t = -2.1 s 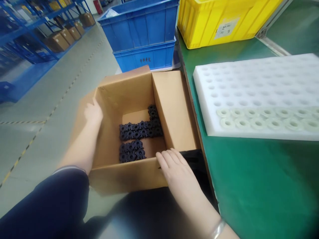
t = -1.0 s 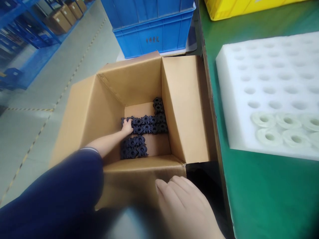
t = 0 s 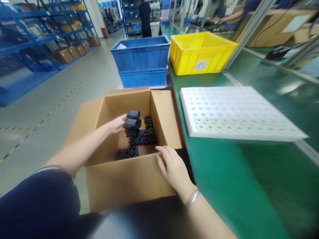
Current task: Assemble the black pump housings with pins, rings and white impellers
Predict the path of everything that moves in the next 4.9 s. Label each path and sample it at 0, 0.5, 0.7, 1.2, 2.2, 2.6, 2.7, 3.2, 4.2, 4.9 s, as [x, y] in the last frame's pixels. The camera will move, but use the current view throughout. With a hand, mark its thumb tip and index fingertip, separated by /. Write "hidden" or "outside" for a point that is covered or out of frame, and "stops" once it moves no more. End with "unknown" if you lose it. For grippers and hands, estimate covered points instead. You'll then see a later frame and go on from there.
black pump housing: [132, 120] hidden hidden hidden outside outside hidden hidden hidden [267, 218]
black pump housing: [132, 131] outside outside outside outside outside hidden hidden outside outside
left hand: [135, 122]/[135, 118] [212, 221]/[221, 220] outside outside [219, 213]/[221, 194] outside outside unknown
right hand: [159, 156]/[155, 150] outside outside outside outside outside unknown

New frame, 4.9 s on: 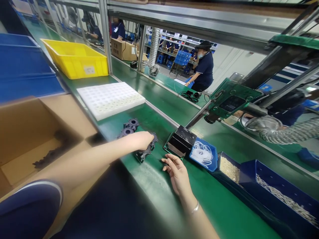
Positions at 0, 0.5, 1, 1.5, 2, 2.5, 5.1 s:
black pump housing: [129, 129] [129, 131] [128, 130] [130, 129] [124, 124] stops
black pump housing: [146, 147] [145, 145] [140, 139] [139, 137] [132, 130] [132, 129] hidden
left hand: [145, 147]/[153, 145] [134, 130]/[136, 118] [132, 131]/[139, 123] [125, 146]/[139, 125] [119, 138]/[131, 118] [119, 136]/[131, 119] [59, 150]/[54, 151]
right hand: [168, 159]/[167, 155] [139, 156]/[146, 136] [131, 146]/[140, 131] [129, 144]/[138, 129] [122, 136]/[130, 122] [122, 134]/[129, 121] unknown

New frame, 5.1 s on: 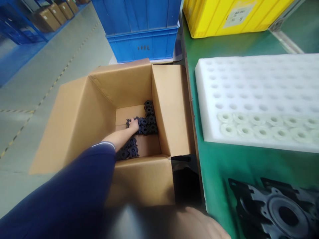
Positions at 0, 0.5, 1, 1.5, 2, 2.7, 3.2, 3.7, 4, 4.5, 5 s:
black pump housing: [132, 126] [120, 105] hidden hidden hidden hidden hidden hidden hidden outside hidden
black pump housing: [143, 126] [123, 121] hidden hidden hidden hidden hidden hidden hidden hidden hidden
left hand: [141, 122]/[138, 120] [122, 107]/[124, 103] unknown

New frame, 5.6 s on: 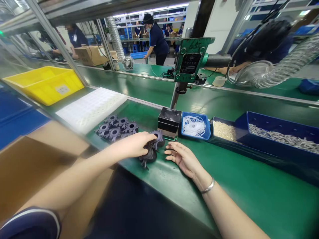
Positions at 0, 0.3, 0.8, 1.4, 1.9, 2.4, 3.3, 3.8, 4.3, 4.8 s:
black pump housing: [152, 146] [146, 143] [140, 143] [138, 140] [140, 137] stops
left hand: [145, 149]/[157, 141] [141, 139]/[147, 133] [130, 139]/[134, 126] [126, 137]/[130, 122] [124, 140]/[128, 125] [132, 142]/[138, 126] [125, 151]/[130, 128] [128, 154]/[132, 132] [132, 156]/[132, 137] [130, 125]/[139, 123]
right hand: [171, 145]/[168, 145] [163, 152]/[162, 147] [136, 155]/[136, 135] [135, 151]/[134, 133] stops

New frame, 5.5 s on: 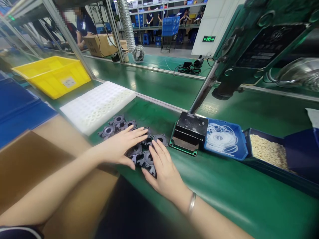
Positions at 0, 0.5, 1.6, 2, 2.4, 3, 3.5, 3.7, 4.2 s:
left hand: [138, 164]/[149, 136] [138, 168]/[149, 140] [109, 150]/[111, 127] [110, 144]/[109, 123] [115, 122]/[121, 115] [115, 123]/[121, 115] [115, 123]/[121, 115] [115, 123]/[121, 115] [106, 117]/[114, 113]

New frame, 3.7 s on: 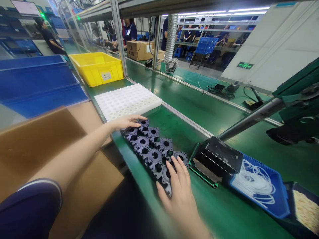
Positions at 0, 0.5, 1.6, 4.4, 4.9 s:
black pump housing: [148, 138] [148, 139] [148, 139] [157, 137] [157, 137]
black pump housing: [160, 151] [160, 151] [161, 151] hidden [179, 148]
left hand: [141, 126]/[147, 120] [135, 117]/[141, 115] [138, 118]/[146, 122] unknown

